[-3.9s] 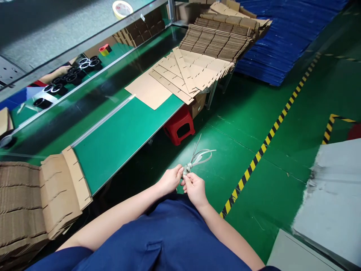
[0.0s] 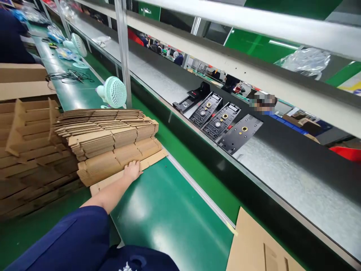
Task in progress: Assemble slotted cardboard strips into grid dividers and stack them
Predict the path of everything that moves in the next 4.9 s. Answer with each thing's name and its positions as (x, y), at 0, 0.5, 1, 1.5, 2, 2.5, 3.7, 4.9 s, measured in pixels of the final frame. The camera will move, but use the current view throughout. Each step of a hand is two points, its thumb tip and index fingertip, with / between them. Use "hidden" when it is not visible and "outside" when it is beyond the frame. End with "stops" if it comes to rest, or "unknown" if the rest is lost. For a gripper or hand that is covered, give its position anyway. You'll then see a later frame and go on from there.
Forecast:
short slotted cardboard strip: (134, 169) (156, 183) (165, 181) (150, 189) (171, 179) (181, 180) (159, 183) (155, 189)
long slotted cardboard strip: hidden hidden hidden (209, 205) (211, 204) (217, 211) stops
long slotted cardboard strip: hidden hidden hidden hidden hidden outside (190, 224) (200, 238)
left hand: (142, 171)/(140, 162) (156, 185)/(157, 180) (173, 180)/(177, 171) (163, 185)/(172, 175) (175, 180)/(184, 171) (184, 181)/(187, 169) (165, 182)/(171, 175) (155, 194)/(156, 183)

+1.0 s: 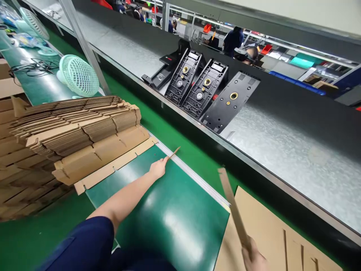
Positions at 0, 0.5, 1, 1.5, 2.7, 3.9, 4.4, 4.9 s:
short slotted cardboard strip: (154, 170) (137, 180) (159, 167) (169, 167) (147, 173) (142, 179) (134, 181) (135, 180)
long slotted cardboard strip: hidden (201, 190) (204, 188) (210, 195) stops
long slotted cardboard strip: hidden hidden hidden outside (182, 209) (192, 223) stops
left hand: (162, 168)/(167, 158) (152, 174)/(161, 163) (165, 167)/(174, 157) (173, 168)/(176, 155) (153, 171)/(160, 163) (142, 184)/(143, 173) (131, 185)/(135, 181) (133, 184)/(137, 181)

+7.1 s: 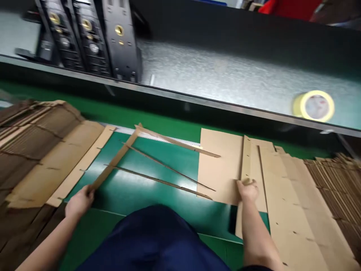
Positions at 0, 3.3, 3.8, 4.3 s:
short slotted cardboard strip: (104, 173) (58, 160) (102, 155) (100, 166)
long slotted cardboard strip: (178, 143) (142, 167) (167, 148) (167, 141)
long slotted cardboard strip: (169, 167) (135, 174) (163, 156) (141, 159)
long slotted cardboard strip: (161, 181) (125, 189) (146, 176) (146, 176)
long slotted cardboard strip: hidden outside (118, 204) (121, 199)
left hand: (90, 190)/(89, 190) (80, 219)/(63, 214) (116, 188)/(115, 184) (117, 194)/(115, 190)

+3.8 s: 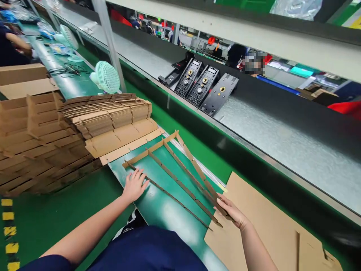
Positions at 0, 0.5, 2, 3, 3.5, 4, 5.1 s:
short slotted cardboard strip: (151, 149) (146, 156) (144, 152) (142, 157) stops
long slotted cardboard strip: (200, 173) (201, 168) (192, 160) stops
long slotted cardboard strip: (193, 178) (176, 170) stops
long slotted cardboard strip: (183, 187) (183, 187) (173, 195) (161, 185) stops
long slotted cardboard strip: (168, 194) (170, 192) (136, 193) (136, 193) (141, 199) (145, 203) (143, 206)
short slotted cardboard strip: (134, 145) (134, 145) (134, 145) (169, 210) (241, 246) (224, 221) (215, 227)
left hand: (148, 180)/(147, 176) (147, 186)/(146, 181) (138, 161)/(141, 160) (157, 196)/(169, 194) (175, 252)/(188, 259) (174, 251)/(185, 258) (199, 229)/(203, 232)
right hand: (218, 197)/(214, 194) (224, 196)/(227, 193) (196, 217)/(196, 218) (196, 259)/(197, 262) (221, 270)/outside (213, 247)/(212, 249) (208, 249)/(206, 251)

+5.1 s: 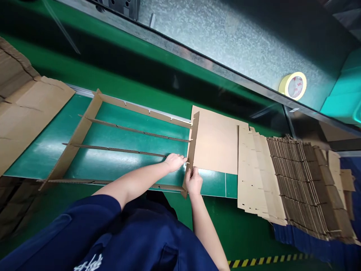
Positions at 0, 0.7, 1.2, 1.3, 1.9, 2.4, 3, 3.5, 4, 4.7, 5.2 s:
left hand: (181, 161)/(184, 161) (185, 164)/(186, 160) (180, 142)/(187, 139) (180, 141)/(187, 139) (186, 126)/(192, 122) (183, 120)/(196, 114) (184, 120)/(194, 115) (186, 141)/(186, 141) (192, 137)/(194, 133) (182, 121)/(192, 115) (183, 121)/(193, 116)
right hand: (190, 169)/(190, 170) (189, 167)/(190, 166) (191, 154)/(193, 152) (192, 154)/(192, 152) (192, 155)/(193, 153) stops

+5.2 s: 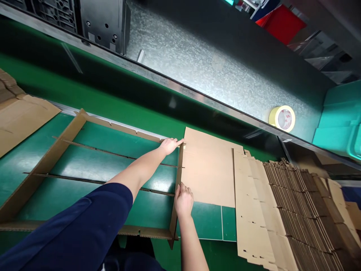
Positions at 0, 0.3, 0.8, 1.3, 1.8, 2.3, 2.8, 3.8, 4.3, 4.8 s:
long slotted cardboard strip: (132, 132) (132, 131) (124, 130) stops
short slotted cardboard strip: (178, 190) (177, 189) (176, 182) (175, 184) (175, 184) (166, 179) stops
short slotted cardboard strip: hidden hidden hidden hidden outside outside (138, 151) (156, 178) stops
left hand: (174, 144)/(184, 139) (175, 144)/(183, 140) (134, 153)/(138, 143) outside (3, 180)/outside outside (81, 224)/(70, 187) (107, 205)/(114, 184) stops
right hand: (180, 186)/(181, 184) (180, 185)/(180, 182) (174, 197)/(182, 185) (189, 216)/(193, 204) (172, 207)/(181, 196) (148, 200)/(156, 190) (90, 205)/(99, 195) (151, 188)/(155, 192) (151, 187)/(156, 189) (151, 187)/(156, 189)

